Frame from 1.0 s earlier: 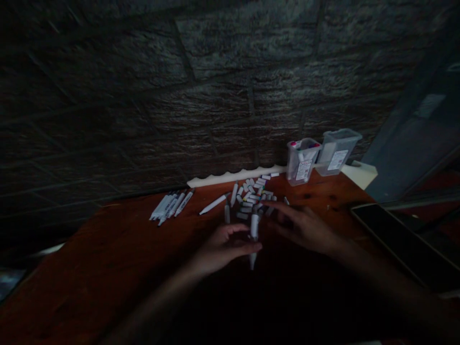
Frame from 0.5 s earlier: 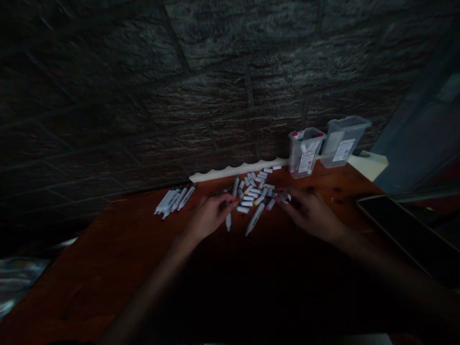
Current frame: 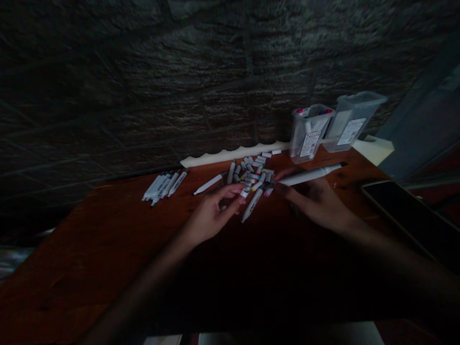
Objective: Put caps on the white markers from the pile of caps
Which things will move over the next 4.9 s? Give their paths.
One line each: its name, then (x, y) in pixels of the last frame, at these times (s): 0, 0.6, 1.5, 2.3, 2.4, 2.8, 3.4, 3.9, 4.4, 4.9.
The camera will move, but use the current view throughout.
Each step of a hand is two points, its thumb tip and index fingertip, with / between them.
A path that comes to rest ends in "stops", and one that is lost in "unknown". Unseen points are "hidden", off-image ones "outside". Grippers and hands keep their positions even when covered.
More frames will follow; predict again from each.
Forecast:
white dual-tip marker: (309, 175) (302, 201) (305, 191) (304, 201) (299, 205) (318, 174) (302, 146) (298, 183) (297, 197) (290, 205)
white marker cap with gray end: (245, 192) (248, 201) (247, 200) (246, 200) (246, 201) (246, 202) (242, 195) (247, 201) stops
left hand: (242, 202)/(246, 187) (251, 208)/(252, 198) (249, 207)/(250, 195) (251, 206)/(251, 198) (251, 207)/(252, 198) (250, 206)/(249, 195) (247, 203)/(245, 192) (252, 209)/(252, 196) stops
right hand: (278, 188)/(276, 181) (271, 209)/(263, 196) (283, 192)/(274, 185) (272, 207)/(263, 196) (270, 209)/(261, 197) (292, 177)/(287, 172) (295, 167)/(288, 155) (277, 191)/(269, 189) (271, 208)/(263, 197) (275, 203)/(264, 194)

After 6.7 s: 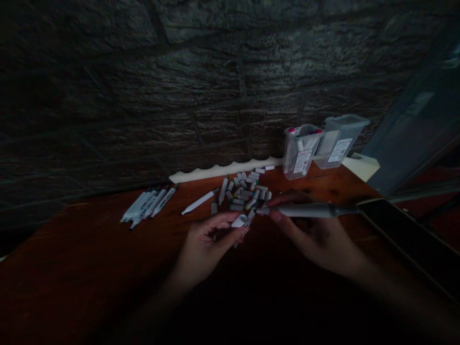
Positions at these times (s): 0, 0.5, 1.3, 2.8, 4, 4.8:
white dual-tip marker: (305, 210) (282, 224) (301, 188) (300, 187) (295, 213) (295, 200)
right hand: (275, 217)/(268, 209) (267, 225)/(256, 213) (279, 198)/(276, 189) (278, 198)/(275, 196) (273, 220)/(267, 211) (279, 203)/(274, 203)

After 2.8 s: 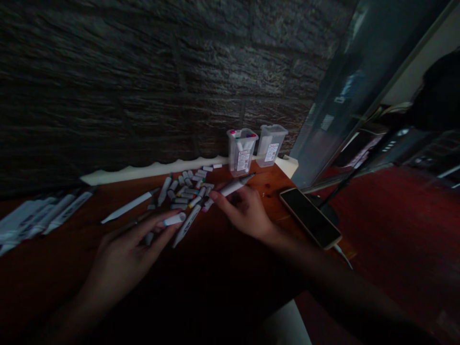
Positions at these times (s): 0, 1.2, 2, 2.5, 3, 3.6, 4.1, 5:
white dual-tip marker: (233, 187) (225, 210) (227, 198) (225, 197) (225, 198) (225, 205) (223, 211) (234, 186)
white marker cap with gray end: (175, 219) (165, 227) (158, 230) (158, 217) (162, 217) (164, 225) (157, 232) (140, 226)
left hand: (176, 231)/(179, 215) (180, 231)/(182, 219) (179, 233)/(178, 222) (176, 218)/(173, 213) (175, 219)/(179, 214) (178, 229)/(181, 216) (180, 231)/(185, 217) (168, 221)/(171, 210)
right hand: (212, 198)/(213, 197) (208, 218)/(201, 211) (213, 202)/(210, 203) (211, 199)/(217, 215) (212, 201)/(211, 199) (208, 209)/(205, 206) (207, 221)/(201, 213) (222, 189)/(228, 206)

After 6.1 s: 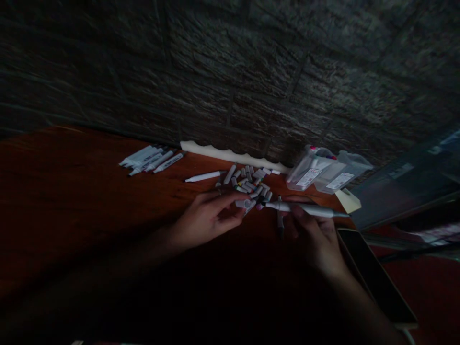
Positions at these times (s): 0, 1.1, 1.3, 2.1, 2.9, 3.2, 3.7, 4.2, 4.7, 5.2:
white dual-tip marker: (302, 209) (303, 204) (302, 202) (311, 195) (304, 198) (310, 199) (306, 199) (309, 195) (320, 195) (313, 200)
white marker cap with gray end: (243, 203) (235, 198) (243, 198) (264, 200) (264, 200) (264, 200) (264, 200) (264, 200) (264, 200) hidden
white marker cap with pale pink end: hidden hidden hidden hidden hidden hidden hidden hidden (270, 173) (244, 202)
left hand: (241, 214)/(249, 201) (235, 203)/(238, 198) (236, 205)/(239, 195) unknown
right hand: (293, 209)/(286, 201) (287, 201)/(283, 200) (287, 200)/(280, 198) (304, 190)/(293, 191) (292, 195)/(284, 201) (297, 194)/(288, 198) (294, 194)/(285, 194) (299, 191)/(290, 199) (308, 188)/(297, 197) (289, 190)/(287, 186)

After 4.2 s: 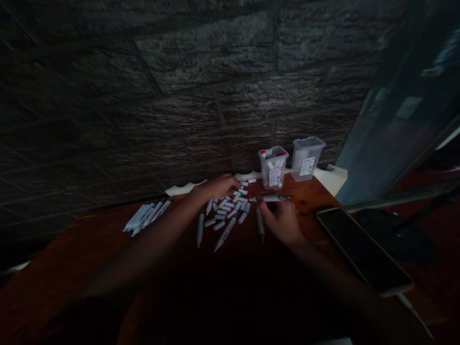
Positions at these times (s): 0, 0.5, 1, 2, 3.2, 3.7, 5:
white dual-tip marker: (270, 198) (281, 194) (258, 208) (244, 229) (237, 199) (244, 229) (242, 233)
white marker cap with pale pink end: hidden (245, 185) (217, 227) (219, 231) stops
left hand: (236, 191)/(242, 192) (243, 188)/(246, 188) (217, 238)/(220, 225) (221, 237)/(227, 230) (220, 235)/(224, 226) (222, 239)/(224, 231) (219, 238)/(226, 232)
right hand: (258, 199)/(258, 207) (266, 193)/(265, 202) (239, 207)/(239, 203) (224, 235)/(221, 229) (237, 210)/(237, 190) (231, 234)/(225, 228) (227, 233)/(223, 225)

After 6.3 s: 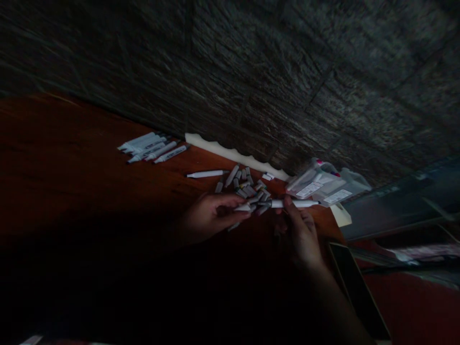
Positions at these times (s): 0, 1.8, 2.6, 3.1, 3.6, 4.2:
white dual-tip marker: (293, 203) (348, 204) (315, 215) (307, 222) (302, 219) (303, 215)
white marker cap with pale pink end: (244, 208) hidden (235, 207) (232, 209) (231, 207) (239, 208)
right hand: (286, 200)/(282, 210) (334, 199)/(336, 194) (301, 223)/(304, 215) (286, 226)/(289, 223) (287, 227)/(287, 214) (284, 219)/(281, 210)

